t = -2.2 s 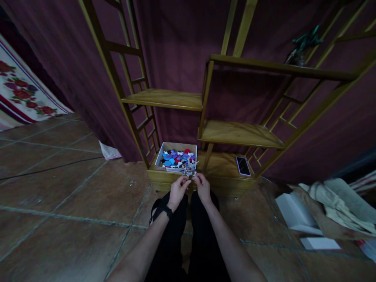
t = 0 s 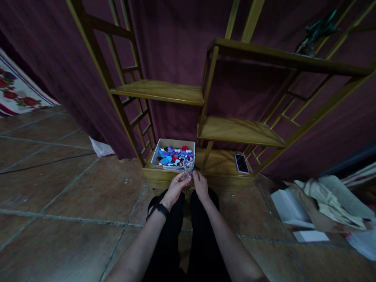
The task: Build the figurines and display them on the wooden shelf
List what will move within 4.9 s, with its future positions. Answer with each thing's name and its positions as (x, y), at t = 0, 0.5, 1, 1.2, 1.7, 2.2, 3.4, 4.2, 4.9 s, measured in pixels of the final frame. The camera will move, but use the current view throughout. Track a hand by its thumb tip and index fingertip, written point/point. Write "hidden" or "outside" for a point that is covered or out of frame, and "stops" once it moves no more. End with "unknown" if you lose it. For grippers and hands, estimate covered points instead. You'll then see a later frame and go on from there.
right hand: (196, 173)/(190, 173) (192, 176)/(192, 175) (194, 176)/(193, 176) (194, 177)/(193, 176) (195, 177)/(193, 177) (194, 177)/(192, 178) (193, 180)/(192, 175) stops

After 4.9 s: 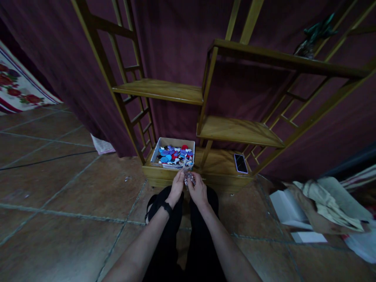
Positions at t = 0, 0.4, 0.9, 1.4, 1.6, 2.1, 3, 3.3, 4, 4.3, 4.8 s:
clear silvery deer figurine: (189, 175) (189, 173) (190, 171) (190, 169) (188, 170) (191, 169) (189, 168) (185, 168) (185, 168) (182, 169) (191, 172)
left hand: (184, 173)/(186, 170) (187, 176)/(189, 172) (187, 176)/(187, 172) (185, 174)/(185, 171) (184, 174)/(184, 171) (186, 177)/(184, 175) (187, 178)/(187, 174) (182, 176)/(183, 174) (182, 178)/(184, 174) (181, 178)/(183, 176) (190, 186)/(191, 180)
right hand: (190, 180)/(190, 174) (194, 178)/(194, 172) (197, 177)/(196, 171) (196, 178)/(193, 174) (195, 179)/(191, 177) (198, 177)/(196, 174) (195, 177)/(192, 173) (189, 176)/(187, 171) (190, 174)/(188, 171) (188, 178)/(187, 174) (199, 180)/(196, 177)

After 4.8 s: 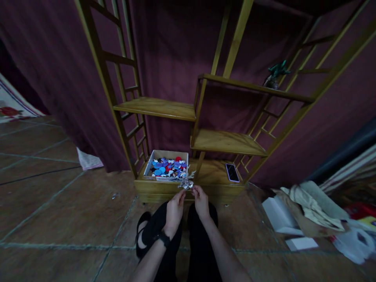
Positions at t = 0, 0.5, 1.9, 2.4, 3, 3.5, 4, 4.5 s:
clear silvery deer figurine: (187, 183) (195, 186) (230, 172) (245, 160) (229, 179) (225, 190) (212, 193) (205, 189)
left hand: (186, 197)/(186, 191) (192, 198)/(190, 196) (228, 184)/(226, 182) (241, 173)/(243, 170) (218, 191)/(224, 184) (216, 200)/(220, 196) (205, 200)/(206, 200) (202, 199)/(203, 200)
right hand: (195, 190)/(191, 188) (202, 198)/(199, 194) (241, 187)/(236, 180) (254, 178)/(248, 171) (225, 189)/(223, 188) (221, 198)/(219, 196) (215, 206)/(213, 202) (211, 203)/(209, 198)

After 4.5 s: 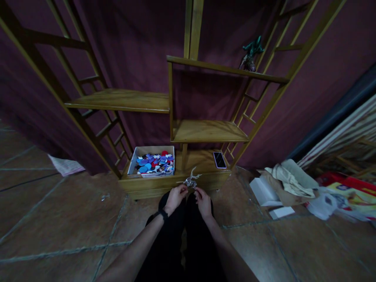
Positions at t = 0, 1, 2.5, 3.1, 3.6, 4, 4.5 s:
clear silvery deer figurine: (190, 181) (194, 189) (186, 186) (194, 166) (219, 112) (258, 40) (251, 8)
left hand: (187, 191)/(189, 192) (191, 200)/(193, 201) (187, 196)/(188, 194) (193, 180)/(193, 176) (217, 132)/(215, 126) (242, 69)/(241, 69) (240, 36)/(236, 36)
right hand: (197, 193)/(195, 189) (202, 199)/(199, 195) (191, 203)/(188, 198) (206, 180)/(202, 174) (235, 128)/(227, 123) (269, 70)/(260, 68) (260, 32)/(253, 34)

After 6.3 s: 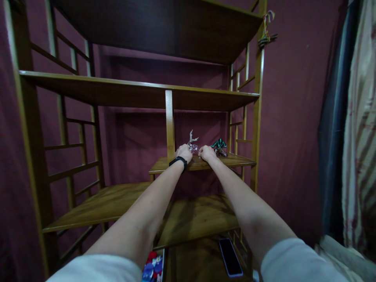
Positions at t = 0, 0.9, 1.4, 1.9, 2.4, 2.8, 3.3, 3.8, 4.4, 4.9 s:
right hand: (200, 155)/(199, 153) (200, 157)/(201, 155) (200, 158)/(200, 156) (200, 157)/(201, 155) (202, 159)/(202, 158) (224, 154)/(222, 154) (222, 156)/(224, 154) (224, 157)/(227, 156) stops

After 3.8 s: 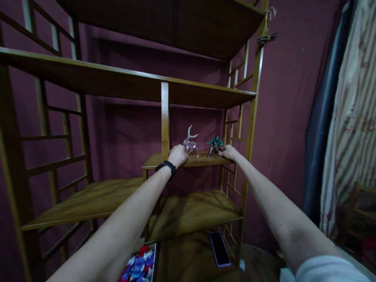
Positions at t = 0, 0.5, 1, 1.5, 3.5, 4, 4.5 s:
left hand: (187, 157)/(186, 156) (188, 158)/(187, 157) (189, 158)/(187, 157) (189, 157)/(187, 157) outside (103, 278)/(107, 276) (103, 263)/(106, 263)

